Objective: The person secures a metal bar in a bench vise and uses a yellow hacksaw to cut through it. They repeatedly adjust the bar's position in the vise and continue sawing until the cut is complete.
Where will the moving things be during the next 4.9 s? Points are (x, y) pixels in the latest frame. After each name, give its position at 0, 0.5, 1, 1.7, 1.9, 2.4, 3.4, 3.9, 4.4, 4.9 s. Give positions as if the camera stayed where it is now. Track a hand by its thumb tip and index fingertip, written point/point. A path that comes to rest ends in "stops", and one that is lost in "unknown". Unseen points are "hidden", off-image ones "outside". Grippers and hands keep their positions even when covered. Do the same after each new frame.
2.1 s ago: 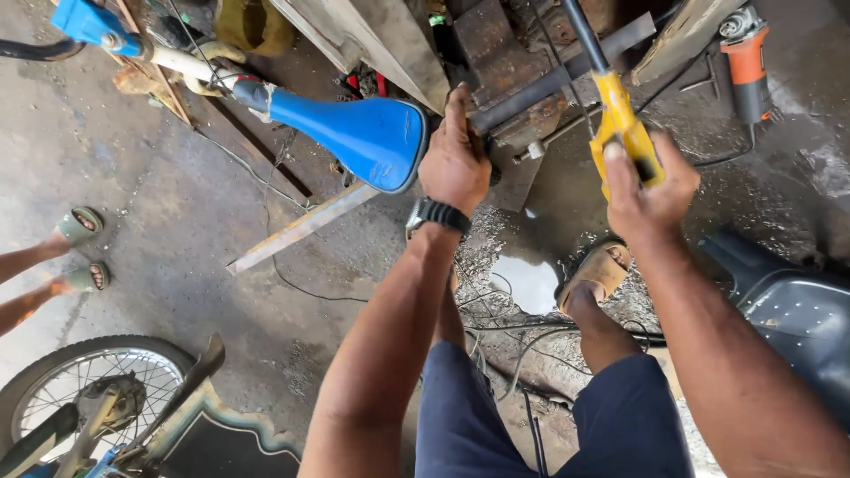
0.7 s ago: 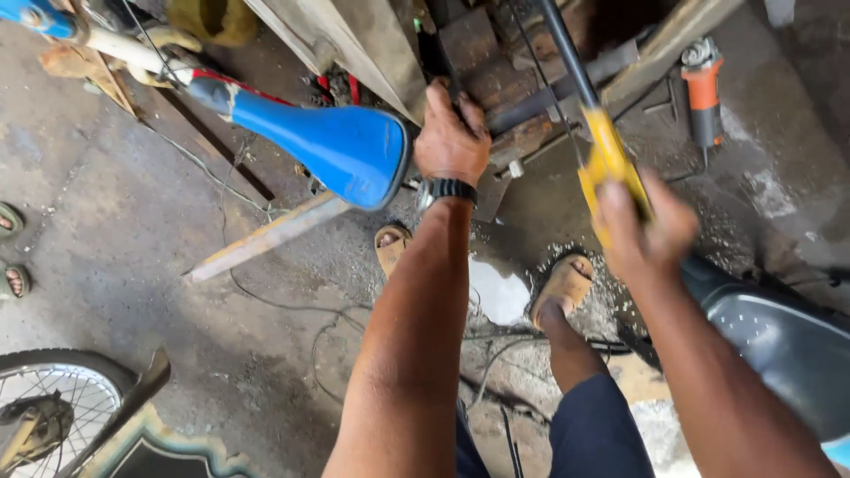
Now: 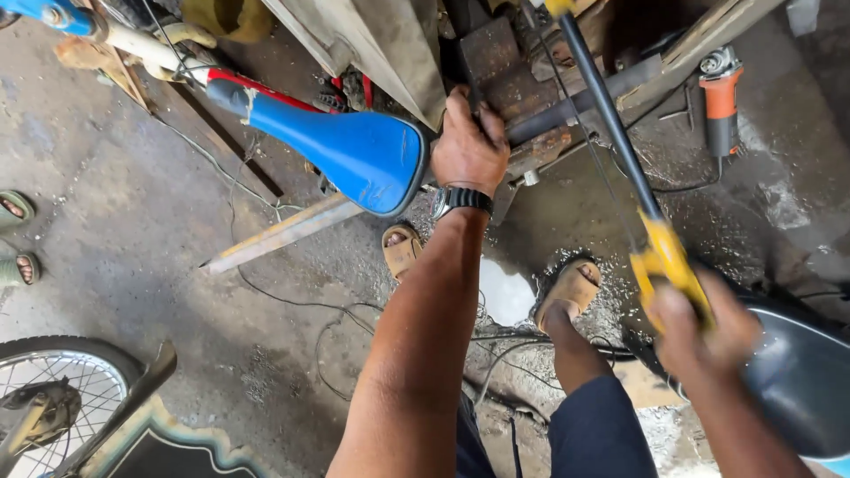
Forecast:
yellow hacksaw with black frame: (651, 215) (648, 206) (618, 144) (602, 90) (674, 247) (668, 241) (662, 245) (662, 243) (666, 231) (669, 247)
right hand: (668, 277)/(653, 282) (665, 271)/(650, 275) (646, 228)/(638, 229) (630, 179)/(619, 200) (684, 295)/(669, 310) (679, 294)/(664, 308) (675, 297)/(659, 294) (673, 294)/(660, 298) (673, 288)/(659, 296) (680, 300)/(666, 303)

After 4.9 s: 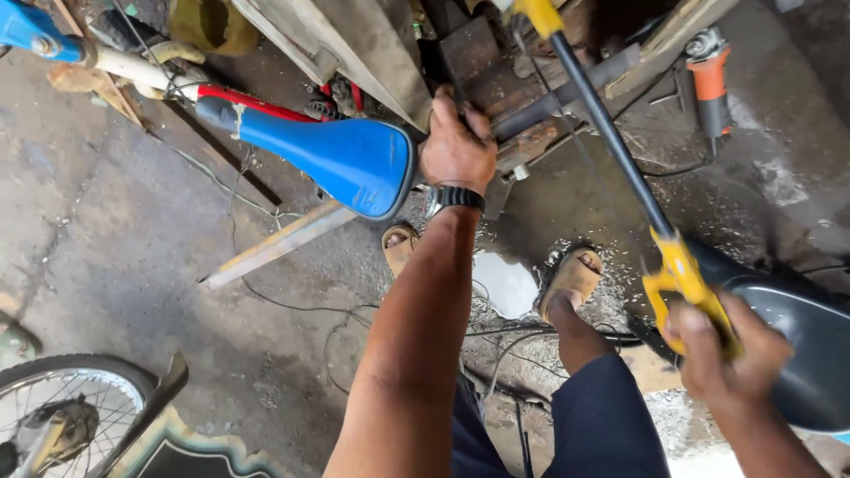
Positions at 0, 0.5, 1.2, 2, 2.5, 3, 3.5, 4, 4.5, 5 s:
yellow hacksaw with black frame: (664, 234) (664, 248) (579, 99) (634, 198) (612, 174) (624, 178) (626, 188) (647, 222) (664, 244) (660, 239)
right hand: (677, 285)/(665, 289) (682, 300)/(668, 300) (597, 168)/(590, 190) (659, 258)/(643, 272) (649, 254)/(636, 253) (654, 245)/(647, 261) (655, 255)/(643, 266) (661, 273)/(656, 274) (674, 290)/(662, 289) (674, 291)/(661, 288)

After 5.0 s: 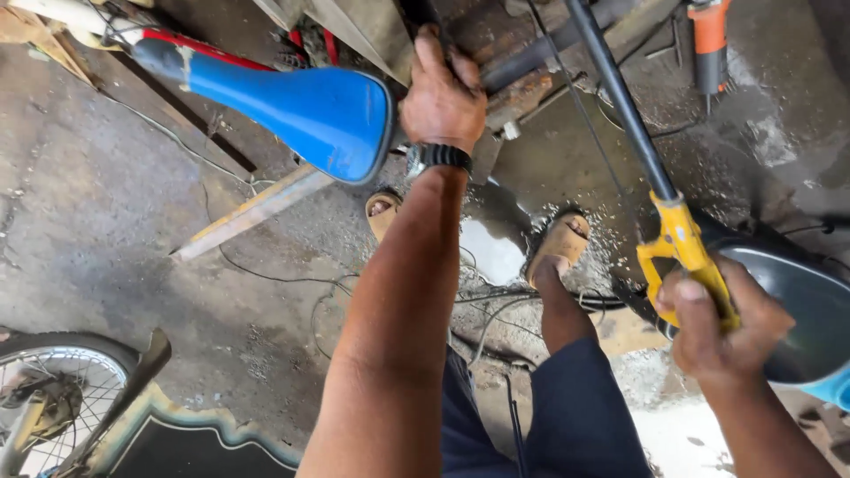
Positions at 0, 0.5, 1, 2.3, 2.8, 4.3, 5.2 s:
yellow hacksaw with black frame: (667, 199) (657, 200) (656, 188) outside (580, 19) (666, 56) (622, 96)
right hand: (680, 255)/(664, 252) (663, 254)/(652, 253) (669, 255)/(656, 256) (599, 82)/(594, 111) (599, 106)/(584, 118) (685, 149)/(670, 168) (651, 188)/(636, 178)

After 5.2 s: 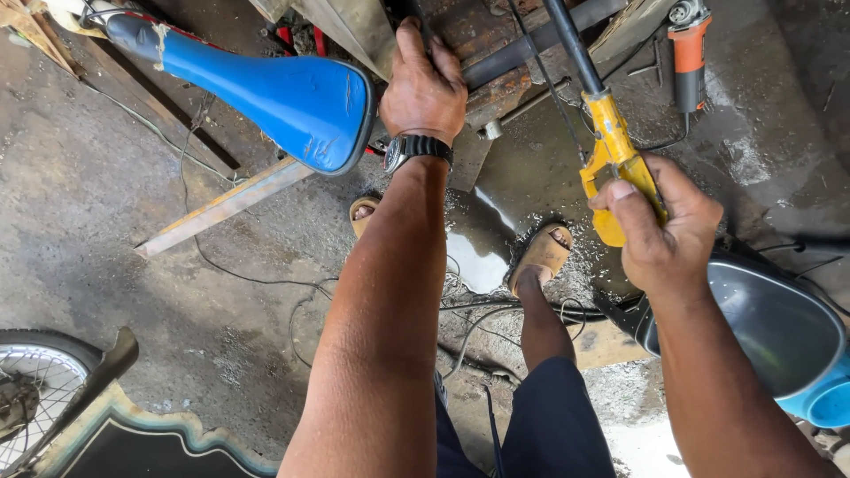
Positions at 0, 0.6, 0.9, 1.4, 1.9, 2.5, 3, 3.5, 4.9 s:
yellow hacksaw with black frame: (595, 93) (566, 40) (639, 205) (635, 190) (620, 169) (650, 214) (643, 210) (621, 121) (787, 80)
right hand: (621, 185)/(608, 175) (586, 138)/(574, 144) (654, 265)/(645, 248) (645, 248)/(636, 233) (636, 229)/(623, 221) (659, 259)/(646, 258) (658, 271)/(649, 253) (645, 213)/(626, 210) (781, 119)/(772, 131)

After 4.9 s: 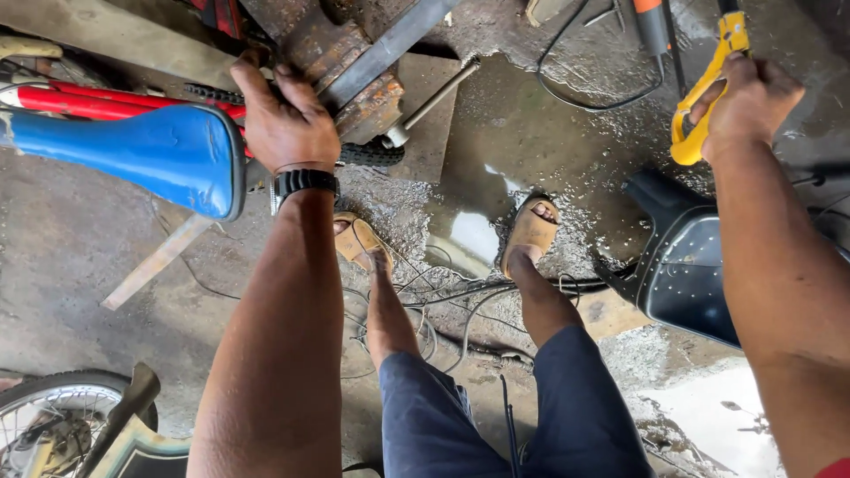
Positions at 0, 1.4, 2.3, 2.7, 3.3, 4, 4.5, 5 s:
yellow hacksaw with black frame: (730, 19) (639, 272) (511, 204) (355, 23) (425, 48) (535, 217) (521, 201) (529, 217)
left hand: (280, 71)/(264, 67) (289, 71)/(275, 59) (295, 69)/(281, 54) (306, 74)/(289, 59) (309, 66)/(294, 49) (311, 74)/(287, 54) (304, 69)/(276, 44) (305, 72)/(275, 51)
right hand: (732, 64)/(722, 82) (639, 363)/(629, 355) (533, 297)/(537, 260) (406, 120)/(427, 137) (463, 154)/(466, 158) (531, 269)/(536, 250) (525, 257)/(529, 234) (534, 268)/(535, 250)

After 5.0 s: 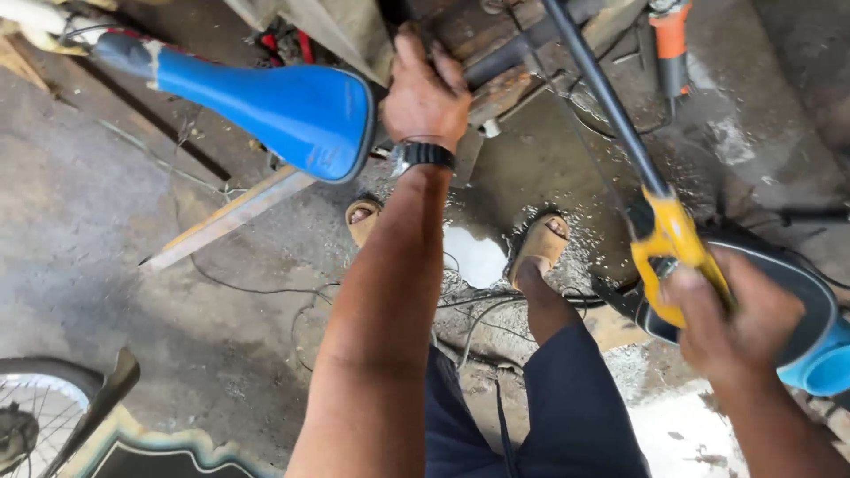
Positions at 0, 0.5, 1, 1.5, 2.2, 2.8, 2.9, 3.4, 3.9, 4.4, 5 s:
yellow hacksaw with black frame: (659, 194) (648, 182) (671, 212) (662, 207) (548, 21) (566, 37) (579, 39) (559, 10) (575, 19) outside (555, 21)
right hand: (663, 237)/(656, 225) (665, 232)/(656, 222) (675, 253)/(671, 236) (677, 263)/(673, 244) (589, 113)/(586, 132) (591, 106)/(579, 109) (614, 132)/(600, 142) (587, 103)/(573, 107) (602, 103)/(591, 115) (572, 75)/(566, 97) (577, 101)/(566, 103)

